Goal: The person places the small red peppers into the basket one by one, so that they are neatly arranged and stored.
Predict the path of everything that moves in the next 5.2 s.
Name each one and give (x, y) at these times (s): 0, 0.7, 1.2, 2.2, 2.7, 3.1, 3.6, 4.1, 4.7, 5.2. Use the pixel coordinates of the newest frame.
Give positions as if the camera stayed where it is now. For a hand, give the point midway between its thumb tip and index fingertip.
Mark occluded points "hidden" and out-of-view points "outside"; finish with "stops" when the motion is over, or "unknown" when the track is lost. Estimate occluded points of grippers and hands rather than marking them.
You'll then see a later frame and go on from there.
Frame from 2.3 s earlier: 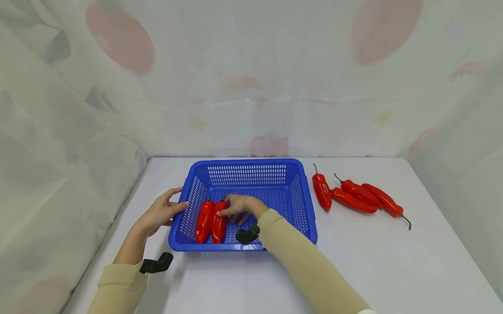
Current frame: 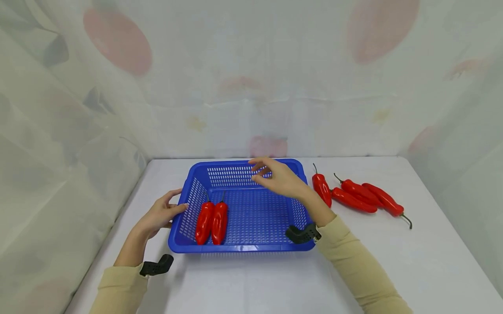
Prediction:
right hand: (245, 171) (281, 158) (304, 159) (322, 178) (321, 184) (321, 186) (319, 190) (317, 190) (313, 184) (312, 184)

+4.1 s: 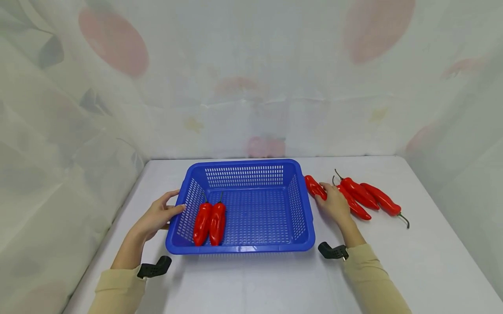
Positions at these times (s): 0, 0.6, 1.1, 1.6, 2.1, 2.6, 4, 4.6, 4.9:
small red pepper: (317, 189) (314, 186) (313, 186) (315, 190) (315, 190) (319, 185) (309, 166) (291, 169) (283, 174)
right hand: (315, 190) (311, 184) (310, 184) (309, 187) (311, 185) (315, 180) (303, 158) (285, 162) (278, 166)

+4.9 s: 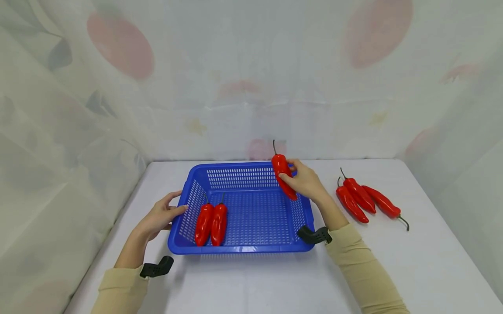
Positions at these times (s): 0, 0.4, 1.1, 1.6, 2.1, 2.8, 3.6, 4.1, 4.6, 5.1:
small red pepper: (284, 176) (275, 181) (262, 190) (254, 194) (248, 196) (240, 207) (236, 216) (235, 220) (234, 222) (233, 224)
right hand: (278, 168) (270, 173) (256, 185) (249, 186) (242, 186) (235, 196) (231, 205) (229, 211) stops

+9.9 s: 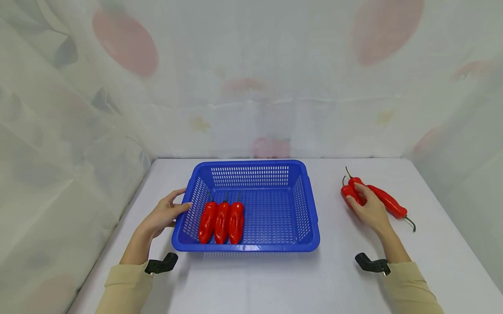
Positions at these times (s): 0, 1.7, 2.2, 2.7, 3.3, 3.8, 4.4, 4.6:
small red pepper: (351, 198) (346, 200) (345, 202) (346, 203) (346, 203) (345, 196) (341, 184) (339, 182)
right hand: (349, 192) (343, 197) (341, 199) (341, 199) (342, 197) (343, 190) (339, 176) (337, 174)

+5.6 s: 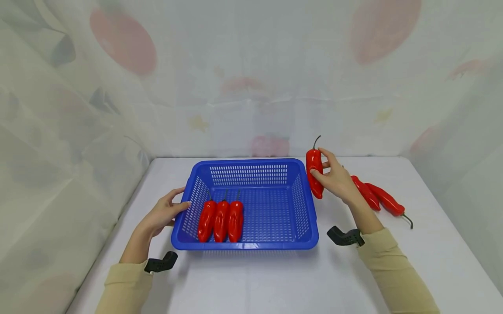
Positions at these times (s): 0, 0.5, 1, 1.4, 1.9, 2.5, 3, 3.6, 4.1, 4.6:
small red pepper: (314, 173) (302, 172) (290, 174) (282, 178) (271, 184) (260, 192) (255, 199) (253, 210) (252, 217) (249, 221)
right hand: (312, 160) (300, 161) (287, 161) (276, 165) (265, 170) (255, 180) (250, 187) (247, 199) (245, 205) (244, 210)

